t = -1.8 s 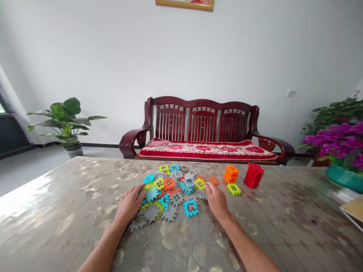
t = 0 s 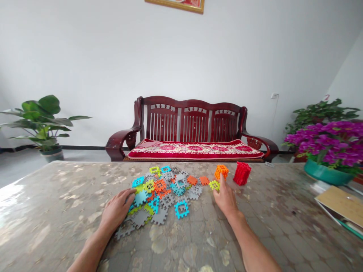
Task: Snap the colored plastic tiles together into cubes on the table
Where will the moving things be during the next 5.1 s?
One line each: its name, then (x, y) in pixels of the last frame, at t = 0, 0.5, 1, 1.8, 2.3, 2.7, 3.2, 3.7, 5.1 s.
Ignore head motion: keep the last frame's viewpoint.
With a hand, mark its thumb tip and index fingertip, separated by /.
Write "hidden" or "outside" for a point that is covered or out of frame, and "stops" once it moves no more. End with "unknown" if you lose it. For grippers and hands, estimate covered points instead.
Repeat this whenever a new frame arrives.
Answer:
lime green window tile: (214, 185) (224, 185) stops
right hand: (218, 189)/(220, 173) (227, 187)/(233, 173) (224, 187)/(232, 174) (223, 187)/(231, 177) (198, 192)/(193, 186) (199, 192)/(196, 191) (190, 193)/(188, 190) (191, 193)/(188, 190) (196, 181)/(195, 185)

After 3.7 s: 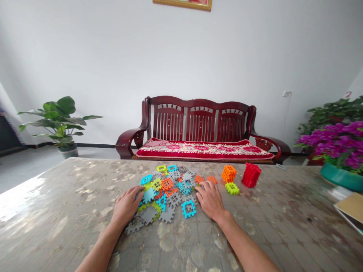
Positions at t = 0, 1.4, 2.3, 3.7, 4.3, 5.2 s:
solid lime green tile: hidden (199, 182) (203, 182) (229, 182) (232, 185) (233, 187)
right hand: (198, 193)/(195, 189) (203, 181)/(202, 185) (206, 185)/(203, 178) (228, 185)/(235, 175) (231, 189)/(241, 180) (230, 188)/(241, 178)

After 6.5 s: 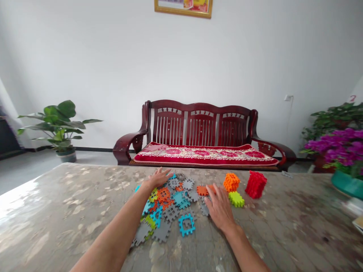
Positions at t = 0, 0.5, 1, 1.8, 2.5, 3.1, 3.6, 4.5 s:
lime green window tile: (154, 195) (154, 195) (154, 195) (154, 195) (154, 195) (155, 199) (157, 199) (207, 198)
lime green frame tile: (166, 176) (173, 176) (180, 180) stops
left hand: (172, 174)/(171, 170) (191, 183)/(189, 177) (163, 179)/(165, 173) (150, 184)/(153, 179) (132, 198)/(134, 190) stops
right hand: (206, 198)/(207, 187) (208, 195)/(208, 188) (209, 195)/(209, 188) (208, 197)/(207, 192) (179, 189)/(177, 186) (175, 190)/(171, 191) (171, 193)/(169, 191) (217, 194)/(211, 191)

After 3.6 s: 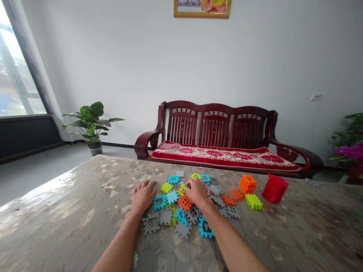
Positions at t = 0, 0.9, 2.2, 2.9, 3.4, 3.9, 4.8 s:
lime green window tile: (183, 190) (226, 193) (229, 197) (252, 193) (254, 197) (253, 198) (256, 200)
right hand: (188, 188)/(186, 186) (233, 194)/(226, 190) (228, 201)/(226, 186) (248, 194)/(260, 185) (250, 197)/(265, 189) (250, 201)/(265, 191) (214, 201)/(215, 188)

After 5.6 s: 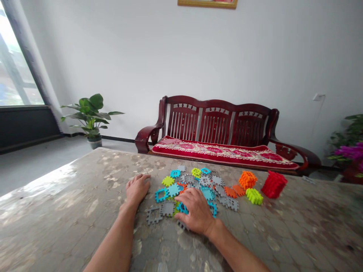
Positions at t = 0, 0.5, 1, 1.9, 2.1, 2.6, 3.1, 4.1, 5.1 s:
solid lime green tile: (175, 208) (172, 207) (193, 184) (213, 179) (230, 180) (254, 191) (254, 192) (249, 192) (255, 193)
right hand: (176, 214)/(176, 200) (172, 210)/(173, 202) (201, 181)/(196, 174) (214, 184)/(217, 175) (230, 185)/(234, 178) (255, 193)/(260, 188) (252, 197)/(265, 188) (251, 196)/(247, 184) (212, 184)/(206, 179)

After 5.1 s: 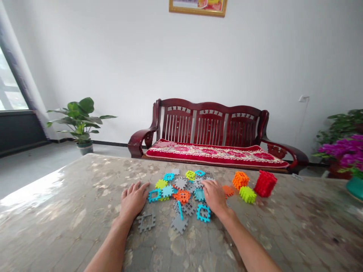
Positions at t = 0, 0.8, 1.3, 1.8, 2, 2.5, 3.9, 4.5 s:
lime green frame tile: (191, 175) (189, 174) (187, 175) (210, 179) (217, 188) (217, 188) (247, 190) (247, 191)
right hand: (206, 187)/(200, 182) (190, 178)/(191, 177) (188, 177)/(188, 176) (212, 183)/(211, 185) (217, 190)/(217, 188) (217, 191)/(219, 183) (248, 194)/(256, 183) (247, 194)/(259, 185)

